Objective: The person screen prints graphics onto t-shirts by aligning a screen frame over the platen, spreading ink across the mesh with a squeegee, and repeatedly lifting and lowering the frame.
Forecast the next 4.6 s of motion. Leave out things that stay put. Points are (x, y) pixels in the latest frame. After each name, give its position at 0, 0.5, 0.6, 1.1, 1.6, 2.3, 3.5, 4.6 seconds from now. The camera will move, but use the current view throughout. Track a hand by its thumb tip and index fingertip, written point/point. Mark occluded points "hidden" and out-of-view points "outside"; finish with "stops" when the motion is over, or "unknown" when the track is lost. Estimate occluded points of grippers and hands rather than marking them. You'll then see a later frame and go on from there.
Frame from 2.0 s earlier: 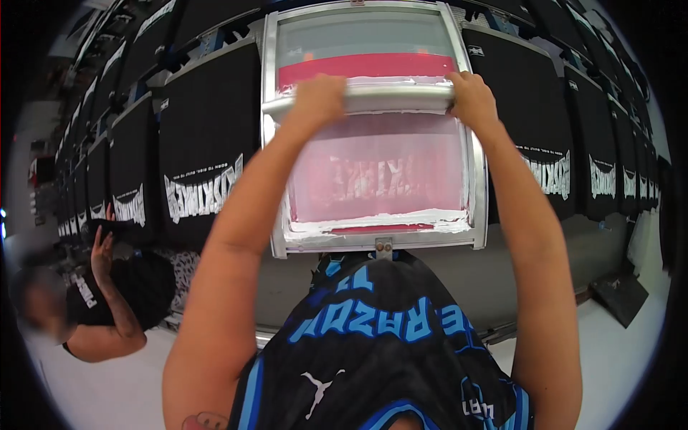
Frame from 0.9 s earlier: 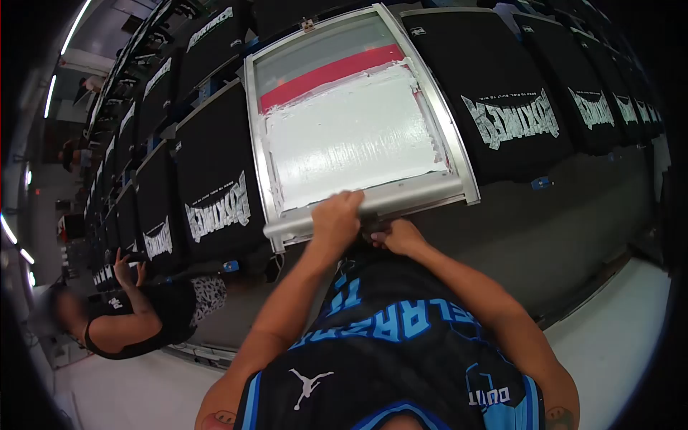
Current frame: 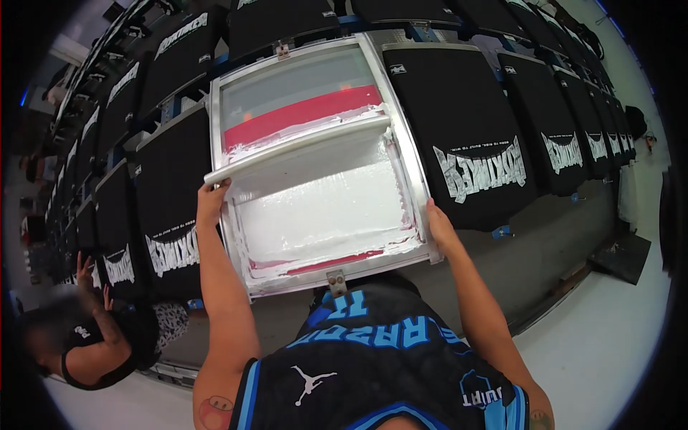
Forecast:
aluminum screen printing frame with pink mesh: (314, 163) (400, 141) (436, 142) (467, 136) (464, 143) (459, 135) stops
long metal-handled squeegee: (299, 150) (384, 114) (422, 111) (463, 104) (463, 107) (490, 115) (502, 171) (505, 144)
left hand: (228, 186)/(226, 179) (310, 142)/(298, 140) (354, 135)/(344, 128) (417, 115)/(403, 114) (418, 118)/(398, 115) (434, 128)/(431, 112) (451, 213)/(452, 202) (447, 171)/(453, 155)
right hand: (430, 199)/(418, 208) (511, 188)/(498, 197) (532, 188)/(519, 199) (547, 173)/(536, 186) (543, 165)/(533, 176) (530, 119)/(529, 101) (537, 137)/(529, 132) (545, 131)/(539, 123)

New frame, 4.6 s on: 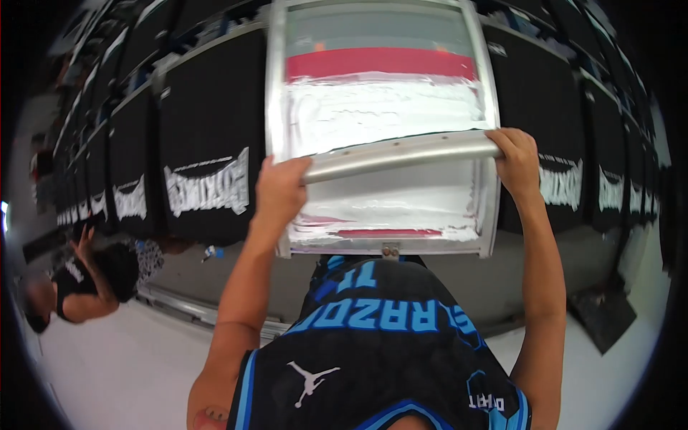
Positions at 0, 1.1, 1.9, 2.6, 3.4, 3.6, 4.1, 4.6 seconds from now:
long metal-handled squeegee: (401, 156) (416, 171) (389, 184) (396, 250) (394, 240) (398, 199) (395, 236) (392, 109)
left hand: (296, 179)/(308, 161) (342, 85)/(362, 88) (285, 179)/(301, 162) (296, 253)/(310, 238) (299, 239)/(305, 237) (305, 199)/(310, 196) (304, 238)/(310, 233) (384, 120)/(385, 95)
right hand: (502, 149)/(491, 133) (461, 249)/(468, 236) (476, 204)/(473, 186) (485, 248)/(479, 235) (480, 238)/(476, 230) (484, 197)/(480, 194) (478, 230)/(474, 226) (471, 127)/(490, 105)

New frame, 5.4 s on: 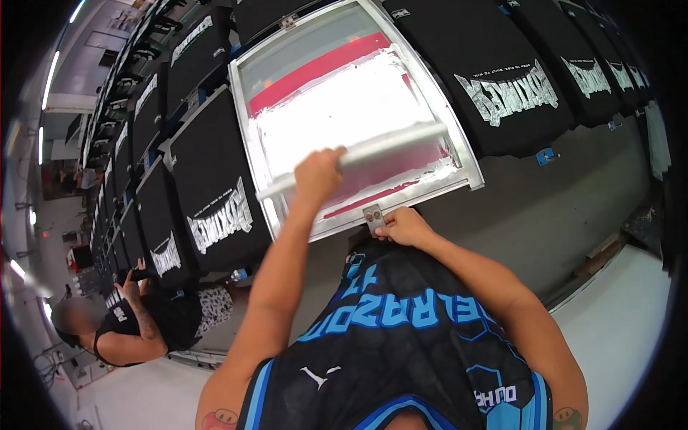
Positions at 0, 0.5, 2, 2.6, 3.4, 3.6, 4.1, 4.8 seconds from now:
aluminum screen printing frame with pink mesh: (344, 116) (343, 115) (477, 68) (480, 59) (478, 58) (481, 60) stops
long metal-handled squeegee: (355, 157) (337, 129) (477, 37) (484, 35) (498, 34) (498, 36) (520, 79) (544, 120)
left hand: (334, 168)/(343, 152) (327, 144)/(323, 124) (427, 47)/(412, 49) (440, 48)/(421, 47) (454, 43)/(441, 30) (454, 47)/(442, 32) (474, 97)/(477, 87) (490, 131)/(493, 125)
right hand: (378, 232)/(379, 233) (380, 234)/(381, 234) (582, 97)/(574, 114) (578, 93)/(578, 97) (550, 158)/(545, 161) (558, 157)/(554, 158) (557, 75)/(553, 67) (575, 104)/(572, 100)

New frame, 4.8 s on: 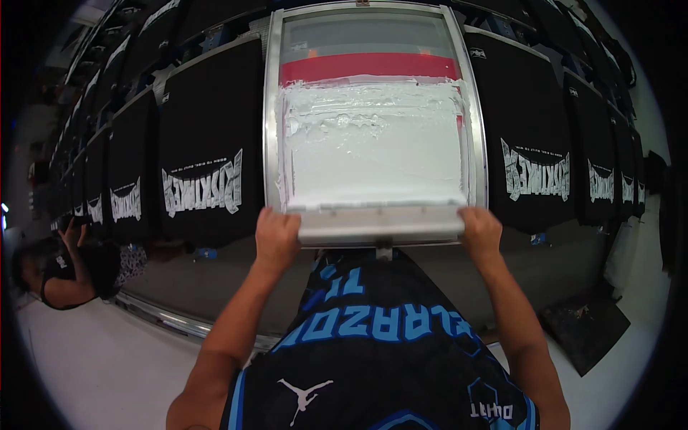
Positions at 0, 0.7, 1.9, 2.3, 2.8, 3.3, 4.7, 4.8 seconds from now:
aluminum screen printing frame with pink mesh: (375, 120) (375, 120) (375, 120) (381, 127) (384, 126) (388, 125) (542, 141) (540, 140)
long metal-handled squeegee: (381, 224) (387, 147) (381, 70) (382, 117) (391, 218) (391, 91) (539, 107) (537, 107)
left hand: (291, 220)/(294, 216) (298, 148)/(300, 149) (364, 86)/(368, 66) (364, 125)/(373, 110) (371, 225)/(382, 210) (319, 106)/(328, 81) (503, 107)/(493, 97) (500, 108)/(490, 98)
right hand: (466, 211)/(462, 206) (470, 149)/(467, 143) (416, 257)/(413, 258) (381, 260)/(385, 258) (384, 266)/(386, 261) (439, 247)/(433, 249) (588, 191)/(576, 199) (587, 188)/(574, 196)

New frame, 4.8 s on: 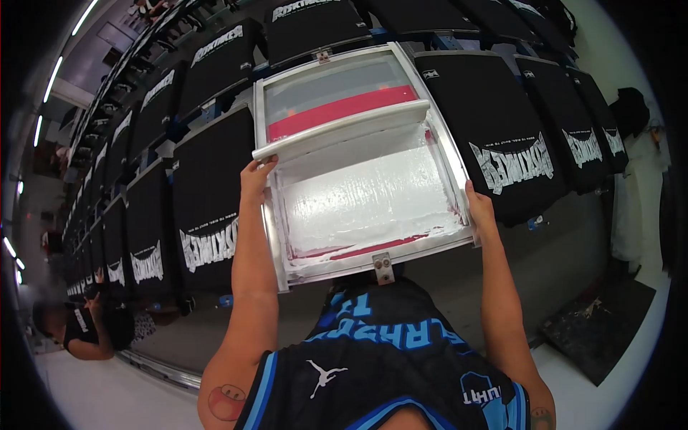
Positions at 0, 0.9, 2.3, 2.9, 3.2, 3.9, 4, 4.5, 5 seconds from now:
long metal-handled squeegee: (341, 129) (349, 134) (364, 174) (364, 151) (368, 183) (373, 230) (377, 243) (371, 216) (383, 251)
left hand: (275, 162)/(270, 157) (280, 160)/(273, 146) (284, 196)/(294, 183) (282, 172)/(294, 158) (292, 203)/(302, 193) (291, 250)/(299, 240) (292, 262)/(302, 250) (295, 230)/(298, 230) (307, 262)/(311, 258)
right hand: (467, 182)/(461, 198) (387, 278)/(389, 277) (444, 155)/(434, 146) (441, 139)/(433, 131) (448, 177)/(439, 166) (459, 213)/(450, 204) (466, 223)/(454, 212) (448, 194)/(443, 191) (457, 232)/(452, 225)

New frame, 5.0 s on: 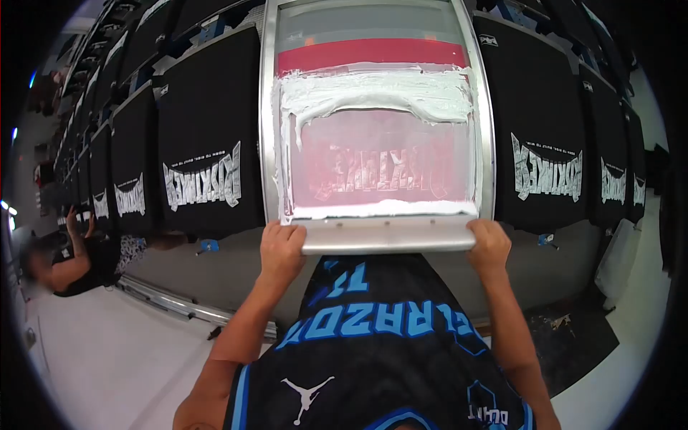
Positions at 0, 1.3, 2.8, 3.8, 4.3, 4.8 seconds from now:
aluminum screen printing frame with pink mesh: (376, 110) (376, 110) (380, 110) (377, 112) (491, 117) (537, 127)
long metal-handled squeegee: (387, 235) (382, 178) (391, 239) (367, 92) (509, 93) (557, 103)
left hand: (298, 230)/(303, 226) (287, 184)/(291, 179) (366, 240)/(380, 230) (272, 110)/(268, 102) (442, 84)/(426, 75) (524, 96)/(506, 89)
right hand: (471, 234)/(469, 226) (473, 180)/(470, 171) (382, 256)/(382, 255) (500, 190)/(482, 200) (577, 214)/(563, 218) (603, 198)/(590, 204)

